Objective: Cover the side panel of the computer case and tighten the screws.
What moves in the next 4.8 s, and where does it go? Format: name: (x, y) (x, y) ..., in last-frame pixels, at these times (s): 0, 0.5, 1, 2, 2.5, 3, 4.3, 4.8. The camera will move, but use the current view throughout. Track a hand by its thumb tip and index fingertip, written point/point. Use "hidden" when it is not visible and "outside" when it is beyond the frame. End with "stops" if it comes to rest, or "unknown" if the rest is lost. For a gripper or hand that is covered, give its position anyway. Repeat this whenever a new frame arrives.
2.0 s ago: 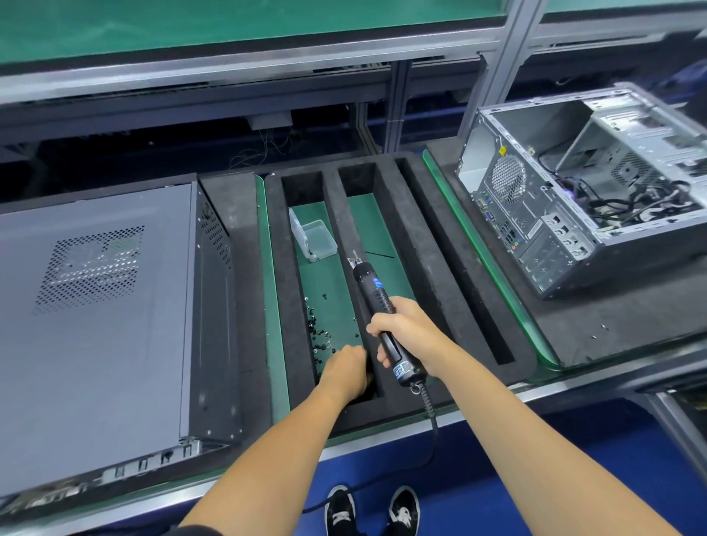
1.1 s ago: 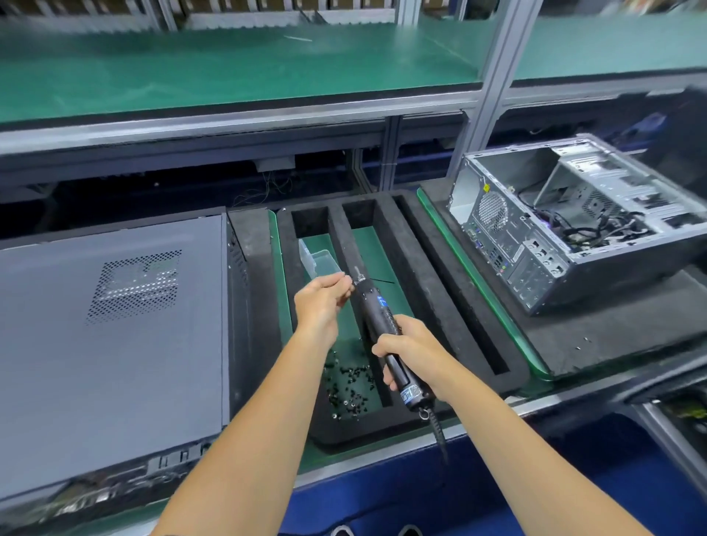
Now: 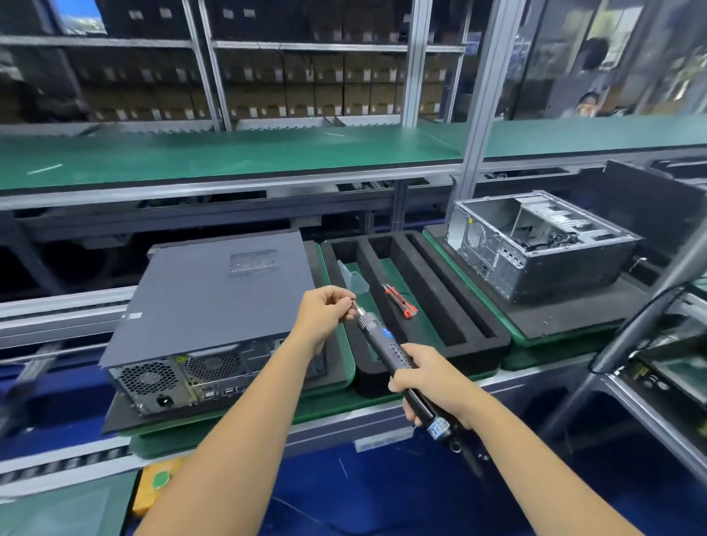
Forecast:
black electric screwdriver: (401, 372) (335, 440) (336, 431) (330, 417) stops
small black screw: (353, 301) (299, 360) (311, 349) (309, 342) stops
left hand: (344, 301)/(353, 301) (295, 353)/(300, 359) (310, 343)/(324, 345) (310, 339)/(321, 338) (310, 339)/(322, 338) (310, 339)/(321, 337) (305, 336)/(316, 336) (307, 334)/(314, 335)
right hand: (389, 385)/(390, 369) (318, 458)/(328, 439) (316, 447)/(323, 426) (311, 430)/(315, 410) (313, 429)/(316, 407) (312, 427)/(315, 405) (303, 421)/(311, 403) (306, 421)/(313, 403)

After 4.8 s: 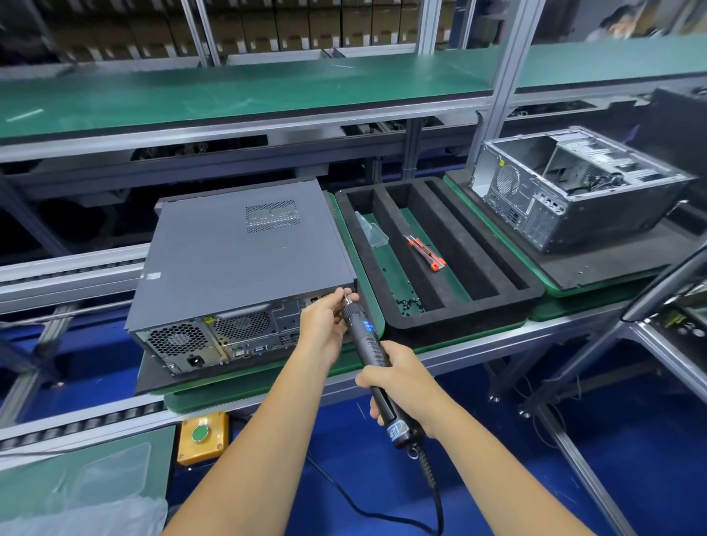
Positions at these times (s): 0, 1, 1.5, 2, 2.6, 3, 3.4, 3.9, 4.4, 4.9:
black electric screwdriver: (379, 370) (398, 373) (449, 323) (459, 277) (425, 259) (415, 257) (437, 252) (454, 262) (446, 275) (442, 274)
left hand: (343, 289)/(352, 290) (348, 297)/(352, 295) (414, 289)/(420, 291) (398, 278)/(401, 274) (391, 252)/(400, 250) (388, 249)/(391, 251) (401, 243)/(399, 239) (397, 270)/(404, 271) (387, 278)/(390, 278) (394, 284)/(399, 284)
right hand: (356, 379)/(360, 360) (382, 384)/(384, 368) (429, 328)/(436, 321) (446, 279)/(447, 275) (417, 258)/(416, 260) (407, 260)/(410, 257) (428, 253)/(429, 254) (443, 266)/(447, 262) (434, 278)/(440, 274) (432, 277)/(434, 272)

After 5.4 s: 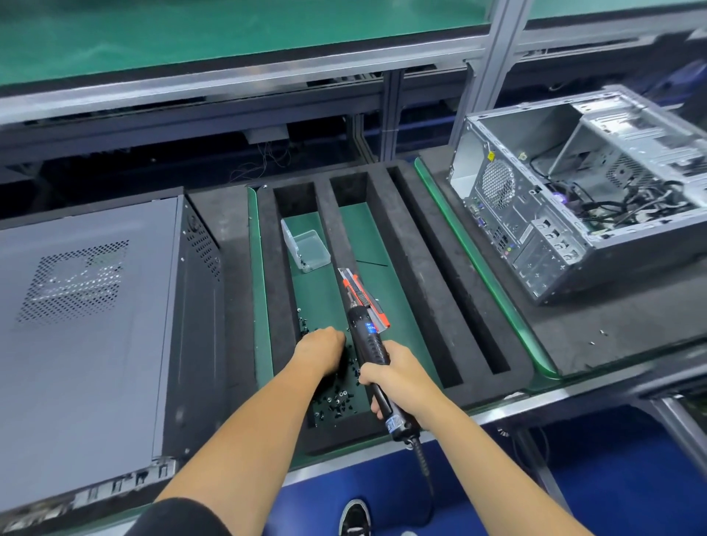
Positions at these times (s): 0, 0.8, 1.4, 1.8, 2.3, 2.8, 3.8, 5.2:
black electric screwdriver: (380, 368) (392, 371) (354, 463) outside outside outside outside outside
small black screw: hidden (339, 275) (275, 305) (14, 428) outside outside outside outside
left hand: (324, 349)/(328, 348) (331, 288)/(336, 275) (270, 298)/(275, 297) (13, 422)/(1, 427) outside outside outside outside
right hand: (361, 377)/(367, 364) (372, 382)/(371, 357) (329, 493)/(331, 439) outside outside outside outside outside

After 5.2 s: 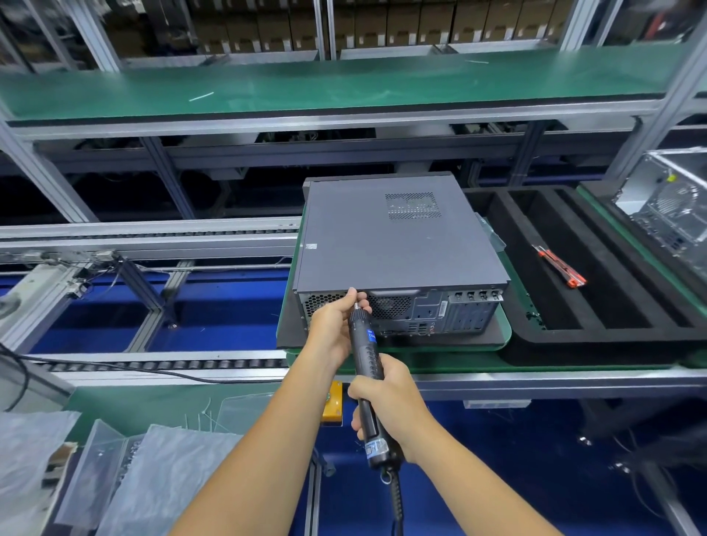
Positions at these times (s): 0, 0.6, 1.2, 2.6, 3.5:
black electric screwdriver: (372, 387) (379, 384) (383, 384) (483, 244) (487, 275)
left hand: (357, 291)/(367, 296) (356, 294)/(364, 297) (356, 296)/(363, 296) (450, 205)/(453, 223) (491, 197)/(500, 199)
right hand: (350, 392)/(357, 377) (348, 388)/(359, 374) (351, 381)/(361, 368) (461, 245)/(465, 238) (474, 257)/(480, 259)

